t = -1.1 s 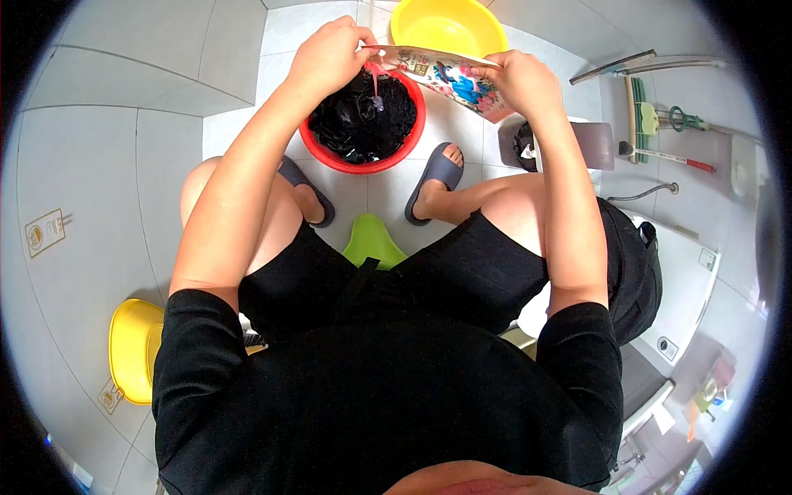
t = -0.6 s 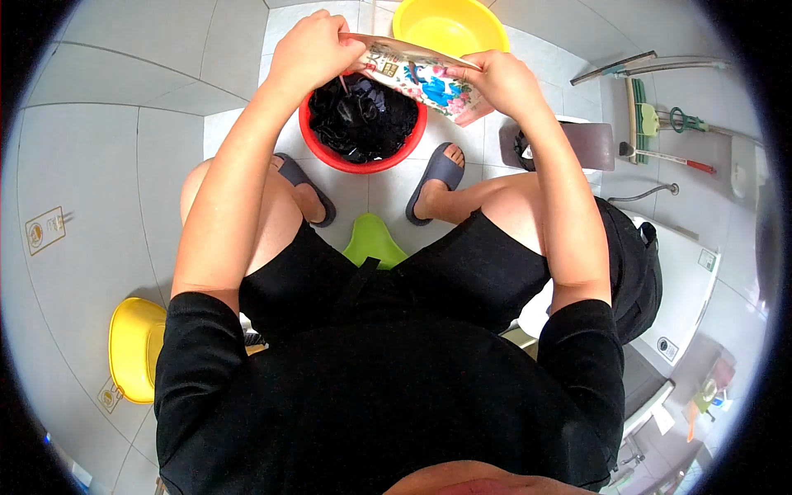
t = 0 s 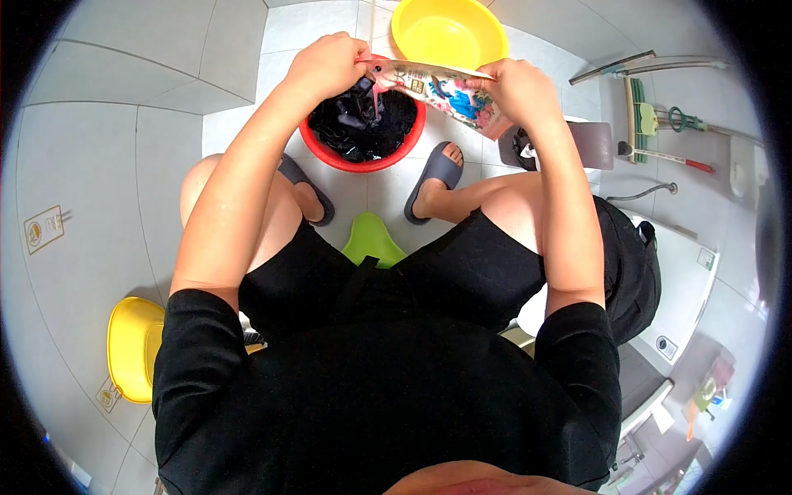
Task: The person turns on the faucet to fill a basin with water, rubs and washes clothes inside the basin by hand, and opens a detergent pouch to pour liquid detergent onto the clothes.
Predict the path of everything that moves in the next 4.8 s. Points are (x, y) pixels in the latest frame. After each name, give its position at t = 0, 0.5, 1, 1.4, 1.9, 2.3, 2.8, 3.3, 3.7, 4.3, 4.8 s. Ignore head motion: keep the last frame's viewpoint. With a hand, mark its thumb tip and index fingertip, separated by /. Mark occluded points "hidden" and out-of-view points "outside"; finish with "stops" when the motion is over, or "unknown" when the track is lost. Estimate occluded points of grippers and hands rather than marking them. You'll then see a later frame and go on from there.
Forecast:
floral detergent pouch: (443, 92) (416, 66) (438, 103) (445, 67) (409, 95) (451, 106) (429, 67) (418, 86) (432, 82) (436, 92) (415, 97)
left hand: (364, 65)/(359, 62) (357, 27)/(341, 21) (365, 70)/(359, 66) (371, 26)/(366, 25) (344, 41)/(329, 45) (376, 78)/(369, 79) (360, 14)/(346, 19) (364, 23)/(343, 41) (370, 38)/(343, 50) (402, 45)/(391, 43) (439, 69)/(436, 57)
right hand: (470, 86)/(482, 85) (453, 67)/(456, 67) (464, 92)/(478, 92) (480, 68)/(483, 64) (443, 88)/(454, 93) (477, 99)/(491, 94) (468, 64)/(470, 69) (462, 78)/(465, 79) (472, 74)/(480, 70) (479, 106)/(481, 112) (422, 86)/(421, 79)

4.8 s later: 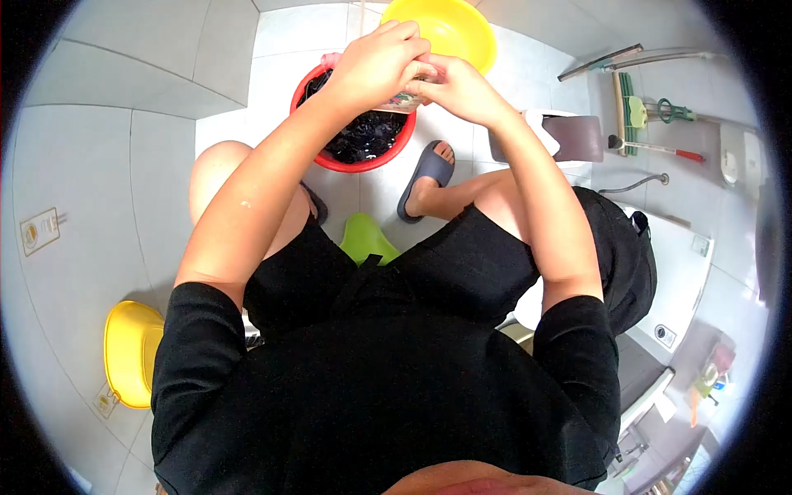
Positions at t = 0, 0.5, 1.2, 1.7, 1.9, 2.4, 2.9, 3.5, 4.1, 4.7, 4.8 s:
floral detergent pouch: (401, 94) (412, 89) (407, 87) (408, 82) (409, 80) (414, 74) (414, 75) (414, 78) stops
left hand: (424, 67)/(421, 55) (316, 22)/(338, 5) (362, 27)/(383, 16) (360, 19)/(371, 11) (365, 17)/(367, 7) (361, 14)/outside (356, 16)/(350, 2) (360, 15)/outside (361, 23)/(349, 6) (366, 25)/(370, 9) (369, 24)/(376, 8)
right hand: (408, 83)/(407, 77) (436, 56)/(427, 51) (435, 56)/(426, 50) (439, 53)/(430, 48) (443, 51)/(434, 46) (452, 48)/(443, 43) (452, 45)/(444, 41) (450, 45)/(443, 40) (452, 48)/(441, 41) (449, 46)/(439, 43) (454, 41)/(443, 39)

